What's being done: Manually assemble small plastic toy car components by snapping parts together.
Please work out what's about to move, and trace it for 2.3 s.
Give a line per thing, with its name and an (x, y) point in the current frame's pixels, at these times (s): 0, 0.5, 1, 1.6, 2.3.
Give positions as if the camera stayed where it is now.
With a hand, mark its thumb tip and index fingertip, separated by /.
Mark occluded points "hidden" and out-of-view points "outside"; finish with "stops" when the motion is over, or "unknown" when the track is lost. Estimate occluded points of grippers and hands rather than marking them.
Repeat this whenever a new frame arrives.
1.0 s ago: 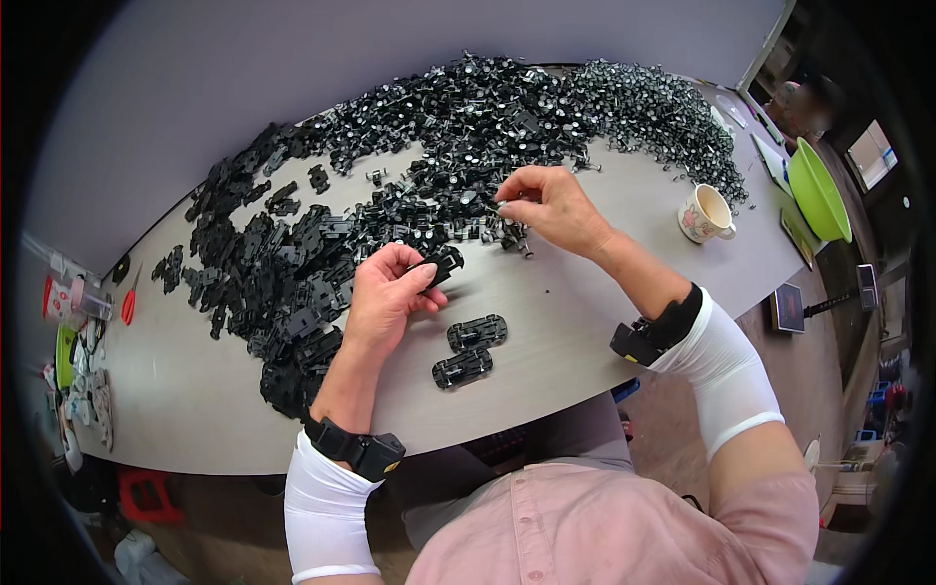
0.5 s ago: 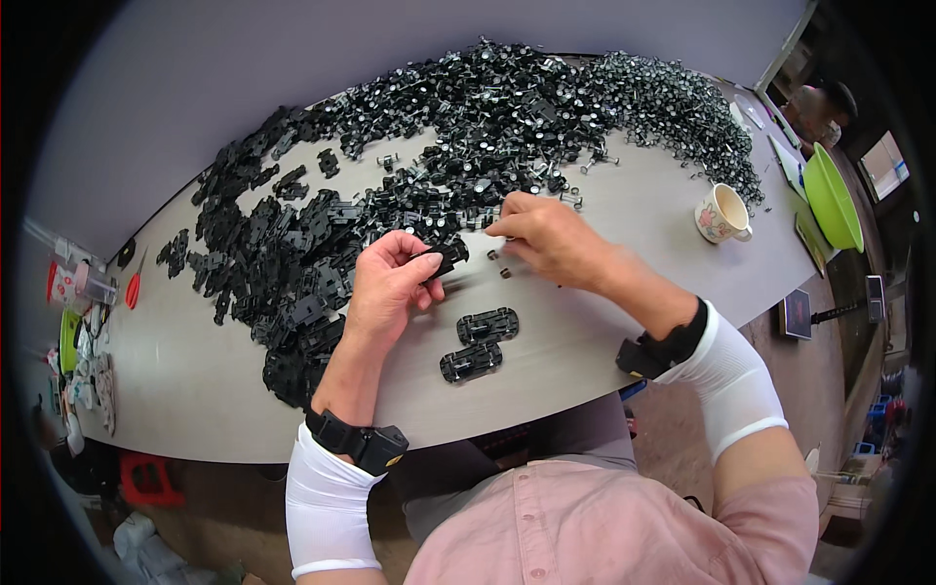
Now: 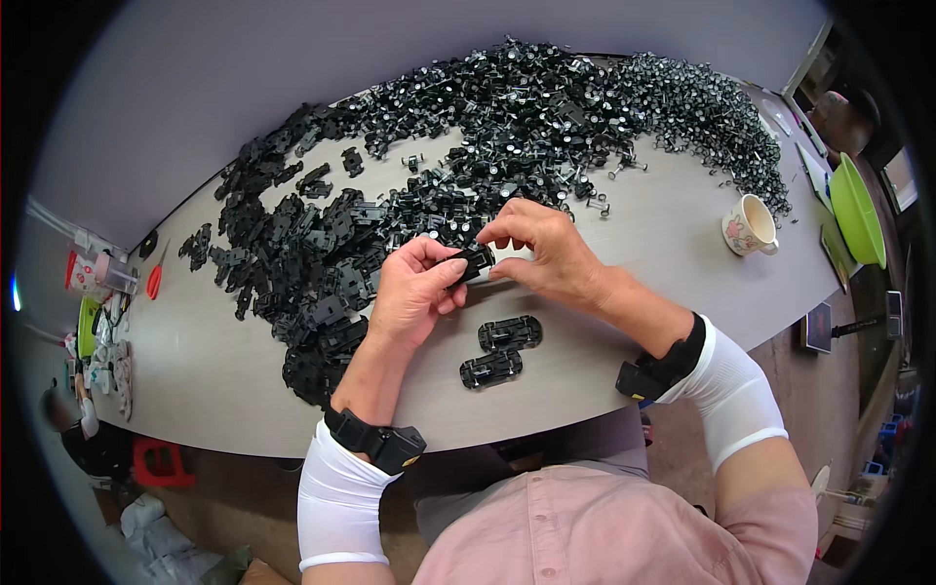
black toy car chassis: (469, 263) (475, 264) (502, 295) (500, 332) (500, 332)
left hand: (462, 260)/(455, 257) (464, 263)/(461, 255) (410, 267)/(411, 259) (405, 273)/(401, 245) (467, 261)/(470, 258)
right hand: (496, 272)/(487, 242) (495, 272)/(482, 242) (525, 295)/(514, 272) (502, 298)/(490, 279) (495, 269)/(490, 249)

